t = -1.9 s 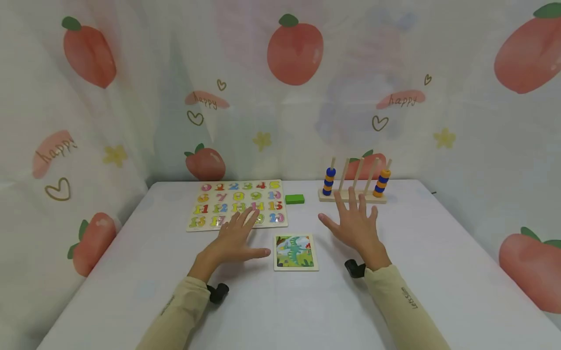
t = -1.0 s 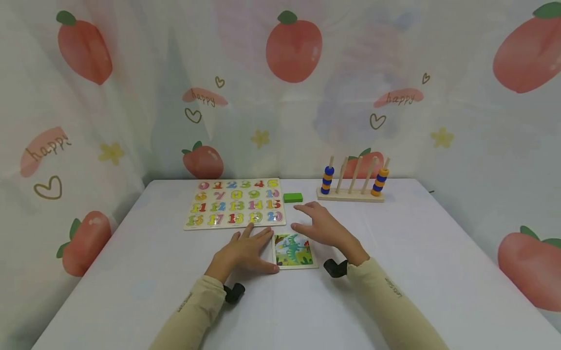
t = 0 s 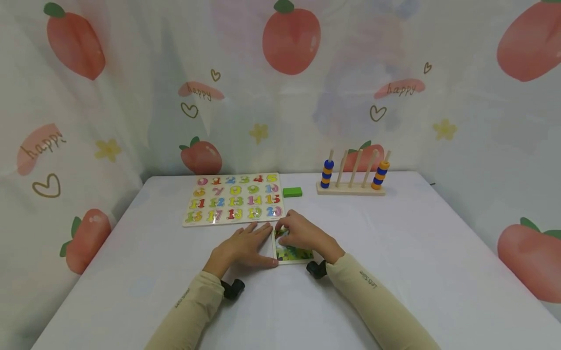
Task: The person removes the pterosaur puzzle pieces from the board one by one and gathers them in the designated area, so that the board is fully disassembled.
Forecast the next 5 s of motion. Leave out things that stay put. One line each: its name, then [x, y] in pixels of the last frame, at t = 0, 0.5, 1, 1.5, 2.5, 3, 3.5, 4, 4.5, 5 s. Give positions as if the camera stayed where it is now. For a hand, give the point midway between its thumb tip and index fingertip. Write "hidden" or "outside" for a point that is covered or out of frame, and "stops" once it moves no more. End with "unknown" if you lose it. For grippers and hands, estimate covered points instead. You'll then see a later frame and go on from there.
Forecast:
corner jigsaw piece with green foliage: [280, 233] [279, 232] [281, 229] [305, 217] [347, 205] [357, 204] [365, 203] stops
right hand: [287, 237] [287, 234] [295, 223] [318, 211] [358, 201] [370, 200] [379, 199] [379, 201] [380, 199] [362, 190]

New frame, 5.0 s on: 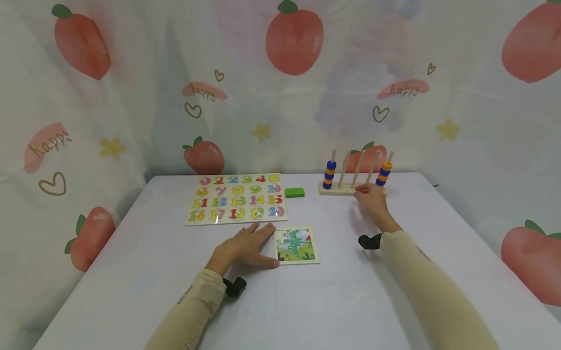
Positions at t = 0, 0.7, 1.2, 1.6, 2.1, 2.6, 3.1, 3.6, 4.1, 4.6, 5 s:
edge jigsaw piece with teal wing pattern: [295, 235] [295, 235] [295, 235] [295, 235] [295, 235] [295, 235] [291, 233] [292, 232] [292, 233] [296, 226] [306, 218]
right hand: [365, 191] [337, 194] [320, 205] [310, 215] [300, 228] [298, 233] [297, 236] [298, 231] [302, 229] [309, 222] [320, 214]

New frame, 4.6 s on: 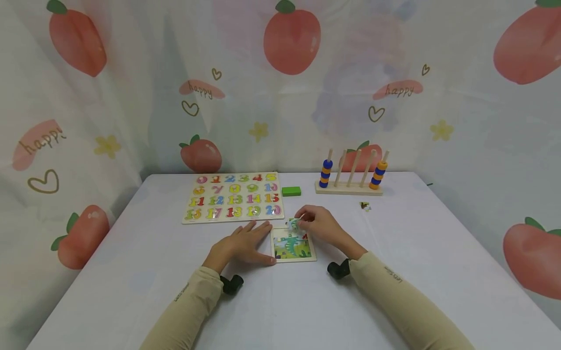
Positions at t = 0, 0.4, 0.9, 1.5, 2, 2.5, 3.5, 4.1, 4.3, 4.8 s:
edge jigsaw piece with teal wing pattern: [293, 225] [304, 217] [320, 210] [342, 202] [360, 197] [379, 203] stops
right hand: [306, 221] [317, 212] [334, 206] [358, 198] [375, 193] [396, 199] [393, 203] [393, 204] [394, 201] [375, 193]

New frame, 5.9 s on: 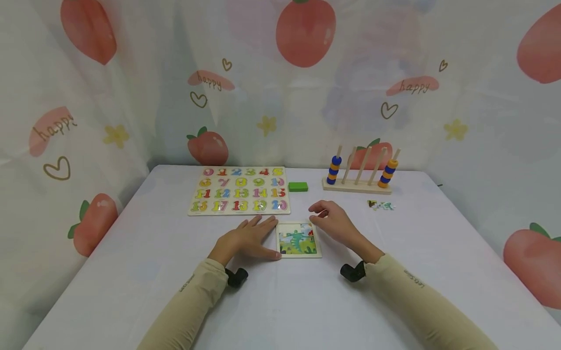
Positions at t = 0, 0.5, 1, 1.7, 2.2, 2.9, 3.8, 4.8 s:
pale blue corner jigsaw piece with red spot: [309, 230] [309, 230] [308, 230] [309, 228] [306, 228] [312, 219] [340, 210] [372, 204]
right hand: [320, 213] [313, 226] [313, 233] [314, 231] [317, 223] [326, 216] [354, 206] [387, 200]

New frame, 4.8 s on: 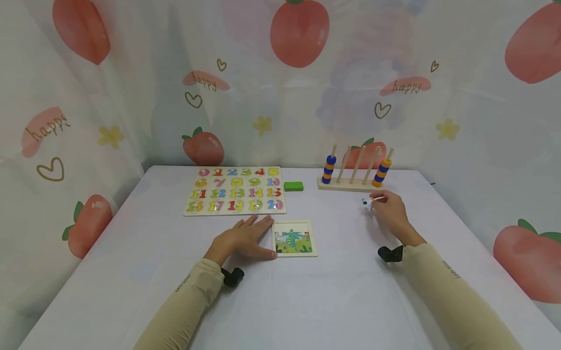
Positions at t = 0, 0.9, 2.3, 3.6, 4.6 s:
pale blue corner jigsaw piece with red spot: [366, 202] [388, 199] [391, 204] hidden [393, 203]
right hand: [381, 199] [403, 196] [411, 204] [386, 187] [340, 191]

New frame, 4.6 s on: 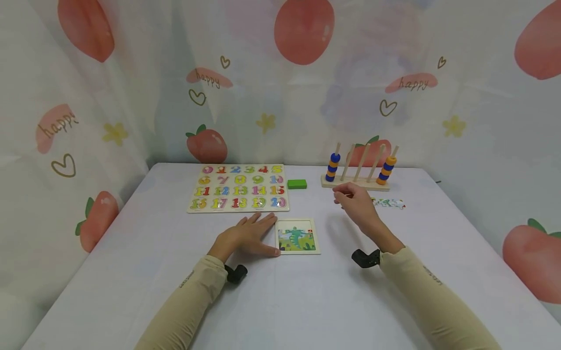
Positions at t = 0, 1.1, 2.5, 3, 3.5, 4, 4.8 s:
pale blue-green edge jigsaw piece: [284, 236] [284, 236] [286, 233] [286, 233] [295, 229] [310, 217] [334, 205]
right hand: [343, 190] [303, 214] [297, 233] [299, 229] [308, 221] [324, 211] [347, 200]

